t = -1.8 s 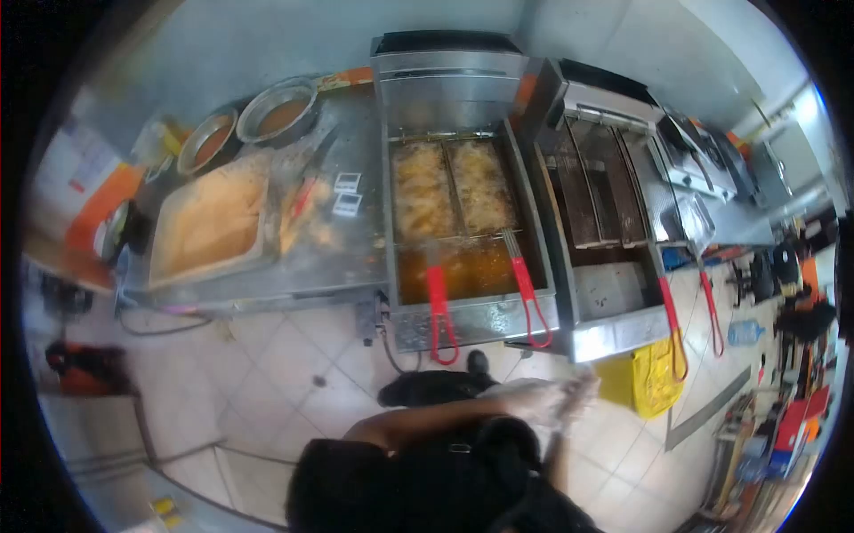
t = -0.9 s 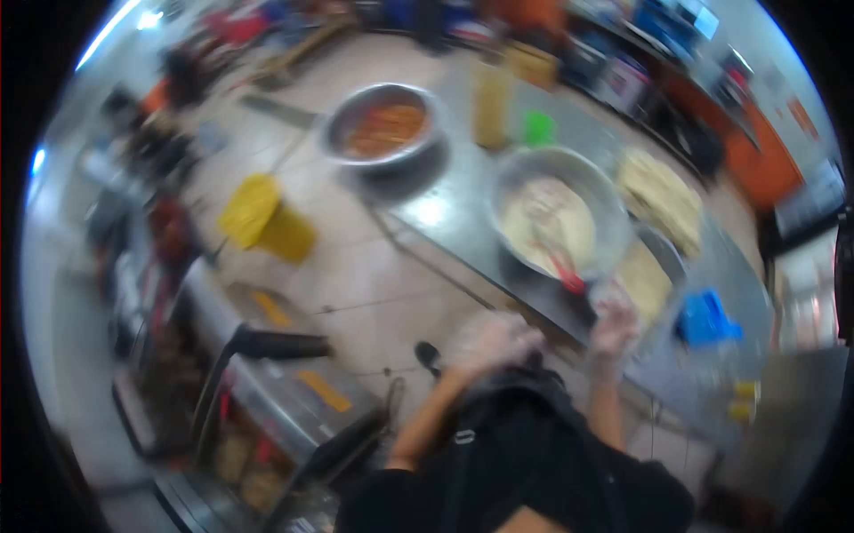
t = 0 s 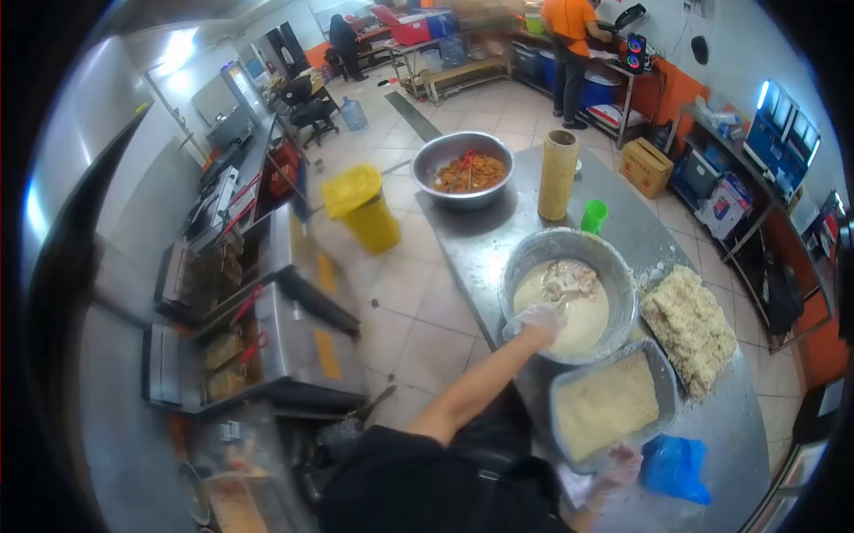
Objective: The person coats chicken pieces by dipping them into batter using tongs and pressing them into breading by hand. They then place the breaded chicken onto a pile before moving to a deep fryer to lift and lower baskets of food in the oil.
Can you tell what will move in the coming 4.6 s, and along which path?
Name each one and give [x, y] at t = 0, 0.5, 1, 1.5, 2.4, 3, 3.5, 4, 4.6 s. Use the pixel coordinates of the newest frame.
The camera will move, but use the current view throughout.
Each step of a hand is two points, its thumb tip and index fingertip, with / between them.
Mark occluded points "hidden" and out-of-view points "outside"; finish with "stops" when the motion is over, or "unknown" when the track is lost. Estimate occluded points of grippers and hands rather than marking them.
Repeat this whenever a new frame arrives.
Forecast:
metal tongs with red handle: [556, 306] [550, 303] [511, 314] [543, 324] [538, 310] [562, 319] [544, 295] [549, 300] [539, 287]
chicken piece: hidden [566, 302] [545, 310] [585, 313] [568, 313] [578, 322] [577, 291] [583, 309] [569, 297]
left hand: [566, 314]/[546, 317] [534, 315]/[527, 322] [503, 317]/[497, 323] [517, 322]/[523, 334] [531, 317]/[511, 319] [557, 325]/[540, 321] [536, 297]/[525, 306] [542, 303]/[542, 284] [537, 287]/[521, 288]
right hand: [637, 458]/[626, 443] [654, 422]/[647, 410] [645, 443]/[633, 434] [652, 457]/[639, 448] [659, 441]/[645, 432] [657, 448]/[647, 440] [665, 446]/[650, 437] [661, 448]/[649, 439] [664, 442]/[651, 433]

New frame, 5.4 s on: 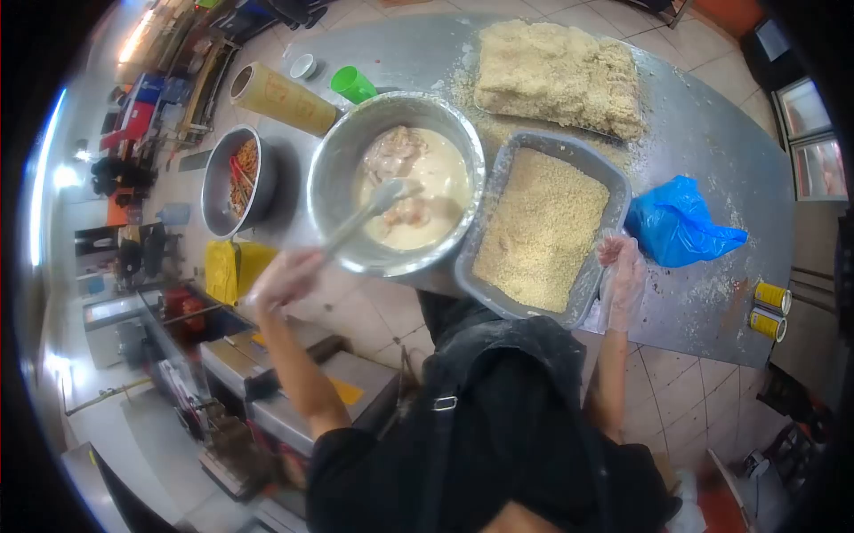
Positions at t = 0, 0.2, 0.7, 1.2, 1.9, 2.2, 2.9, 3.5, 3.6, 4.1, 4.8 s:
metal tongs with red handle: [347, 231] [361, 239] [399, 275] [384, 231] stops
chicken piece: [398, 191] [415, 194] [532, 250] [543, 249] hidden hidden [530, 225] [538, 251] [533, 250] [513, 225] [526, 231]
left hand: [320, 256]/[324, 265] [325, 279]/[332, 280] [374, 312]/[372, 300] [541, 202]/[523, 194] [533, 218]/[526, 218] [509, 234]/[500, 218] [480, 257]/[482, 243] [482, 267]/[484, 254] [482, 269]/[481, 256] [508, 262]/[492, 257] [519, 239]/[492, 227]
right hand: [630, 239]/[606, 237] [631, 240]/[608, 237] [625, 226]/[604, 222] [575, 213]/[572, 215] [552, 278]/[547, 284] [567, 219]/[580, 203] [499, 198]/[520, 182] [537, 242]/[564, 219] [533, 252]/[557, 220] [528, 225]/[547, 216] [547, 198]/[556, 194]

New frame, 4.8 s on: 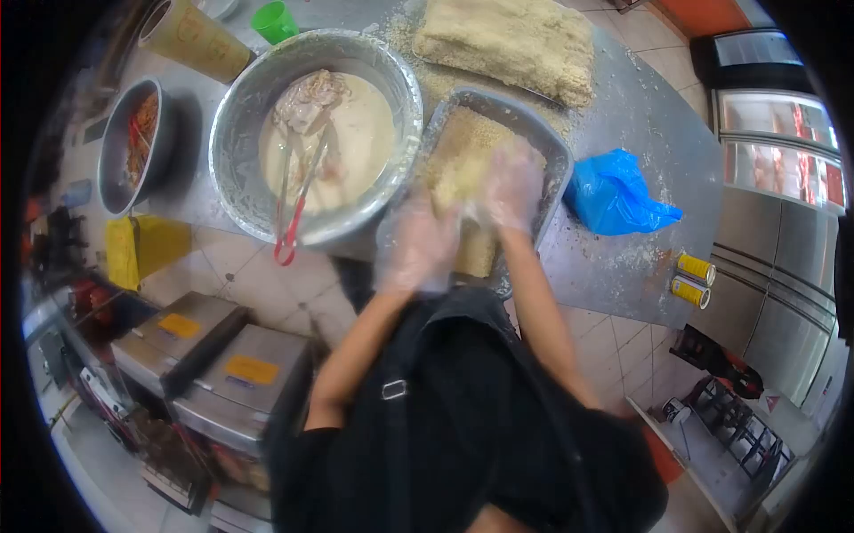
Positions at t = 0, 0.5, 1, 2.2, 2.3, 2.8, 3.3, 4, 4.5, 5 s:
metal tongs with red handle: [298, 195] [298, 195] [298, 195] [299, 177] [308, 187] [293, 172] [307, 167] [307, 174] [288, 167] [300, 173]
chicken piece: [464, 193] [465, 171] [478, 187] outside outside stops
chicken piece: hidden hidden hidden hidden hidden [291, 94] [308, 95] [322, 119] [318, 108] [348, 148]
left hand: [460, 203]/[425, 188] [452, 242]/[431, 238] [443, 245]/[431, 245] [301, 198]/[276, 187] [309, 205]/[289, 198] [286, 193]/[271, 180] [300, 200]/[288, 201] [303, 192]/[288, 188] [273, 200]/[279, 200] [289, 197]/[274, 200]
right hand: [485, 159]/[492, 155] [432, 149]/[461, 126] [466, 209]/[469, 179] outside outside [504, 27]/[499, 8] [570, 72]/[546, 61] [550, 92]/[527, 86] [555, 110]/[533, 101] [551, 111]/[531, 101]

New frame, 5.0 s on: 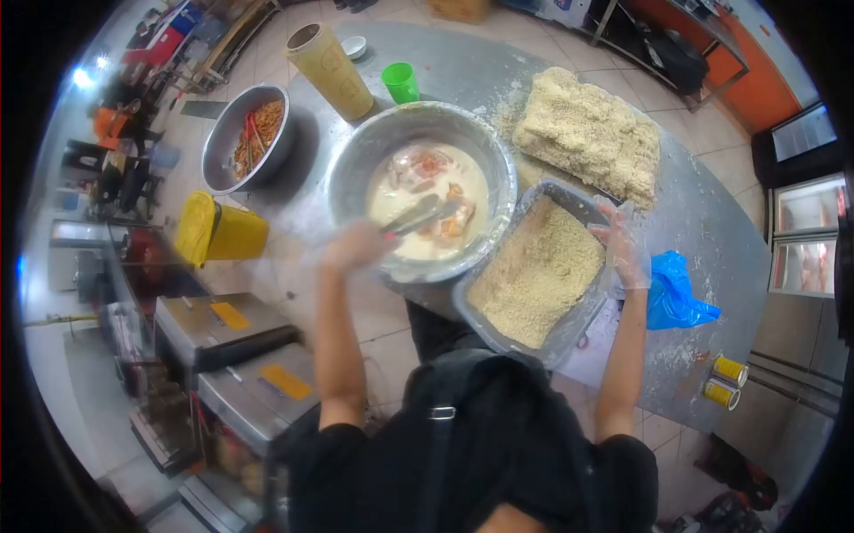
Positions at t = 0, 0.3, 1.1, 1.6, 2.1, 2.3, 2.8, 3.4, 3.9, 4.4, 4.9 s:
metal tongs with red handle: [404, 223] [421, 207] [417, 249] [418, 247] [382, 254] [402, 259] [443, 296] [408, 248] stops
chicken piece: [454, 213] [467, 194] [462, 233] [464, 227] [429, 207] [462, 221] [551, 282] [551, 282] [551, 251] [540, 261] [537, 263]
left hand: [393, 238]/[377, 237] [410, 220]/[403, 217] [400, 256]/[404, 235] [398, 267]/[395, 271] [356, 280]/[369, 280] [379, 298]/[392, 295] [420, 323]/[422, 305] [503, 254]/[478, 244] [529, 256]/[509, 241] [498, 291]/[499, 279] [501, 303]/[502, 296]
right hand: [616, 211]/[602, 202] [629, 213]/[611, 203] [612, 227]/[600, 216] [624, 215]/[603, 211] [626, 227]/[610, 217] [628, 235]/[611, 221] [633, 236]/[612, 231] [573, 211]/[565, 227] [538, 230]/[538, 240] [519, 229]/[535, 220] [536, 231]/[547, 219]

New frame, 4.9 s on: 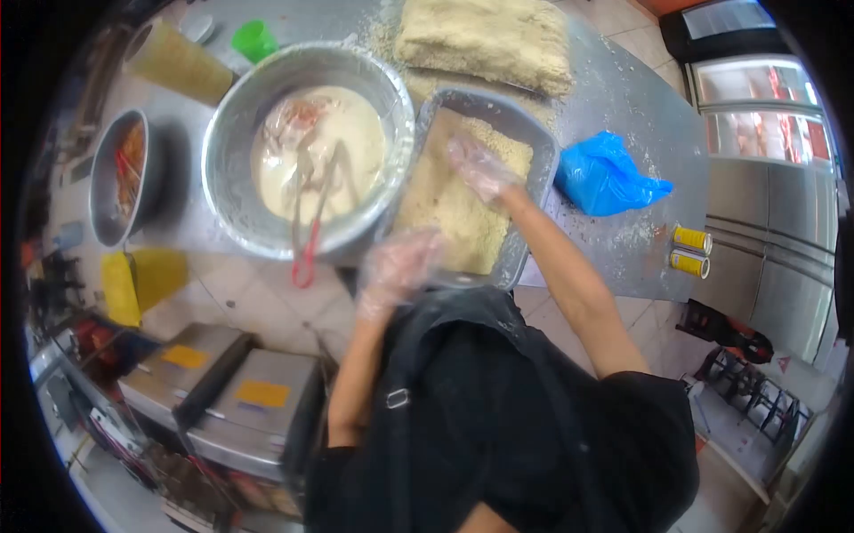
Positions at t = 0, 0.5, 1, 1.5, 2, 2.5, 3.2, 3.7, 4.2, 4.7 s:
chicken piece: [464, 184] [467, 193] [459, 209] [471, 216] [476, 168] [495, 163] [479, 177] [474, 178] [482, 169] [482, 174]
left hand: [436, 239]/[435, 230] [436, 234]/[434, 224] [453, 222]/[433, 210] [476, 207]/[462, 230] [448, 220]/[421, 200] [441, 227]/[421, 228] [425, 212]/[415, 216] [444, 225]/[433, 225] [431, 216]/[423, 216] [444, 230]/[433, 231]
right hand: [450, 146]/[458, 130] [488, 200]/[496, 173] [476, 179]/[491, 183] [504, 201]/[488, 215] [447, 141]/[463, 124] [482, 171]/[493, 146] [480, 180]/[485, 148] [477, 184]/[483, 150] [492, 179]/[493, 136] [491, 181]/[493, 141]

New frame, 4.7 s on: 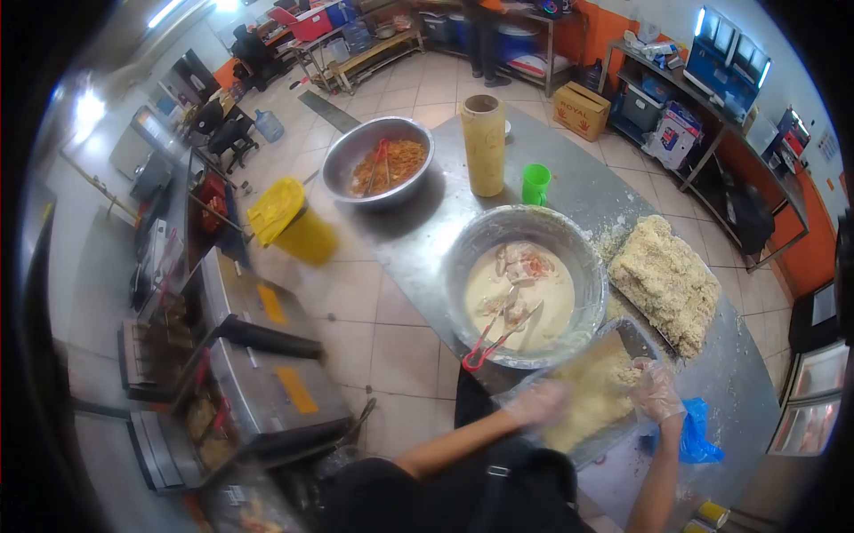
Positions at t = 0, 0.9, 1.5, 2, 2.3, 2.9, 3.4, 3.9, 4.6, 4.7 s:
metal tongs with red handle: [500, 332] [500, 332] [500, 332] [500, 332] [500, 332] [487, 327] [470, 318] [463, 308] [458, 286] [455, 287]
chicken piece: [624, 377] [682, 357] [691, 332] [693, 330] [694, 320] stops
chicken piece: [516, 316] [516, 316] [516, 316] [516, 316] [516, 316] [517, 307] [504, 303] [505, 299] [488, 288] [491, 285]
left hand: [564, 403]/[556, 399] [568, 399]/[554, 394] [563, 401]/[561, 384] [565, 399]/[558, 385] [565, 403]/[561, 384] [489, 341]/[471, 330] [463, 326]/[443, 321] [441, 315]/[424, 320] [449, 294]/[435, 288] [433, 298]/[432, 289]
right hand: [621, 387]/[636, 363] [681, 365]/[687, 341] [684, 328]/[693, 324] [682, 340]/[688, 333] [699, 318]/[704, 307] [701, 329]/[709, 313] [700, 335]/[695, 324] [687, 340]/[683, 332] [675, 339]/[670, 332] [675, 343]/[669, 332]

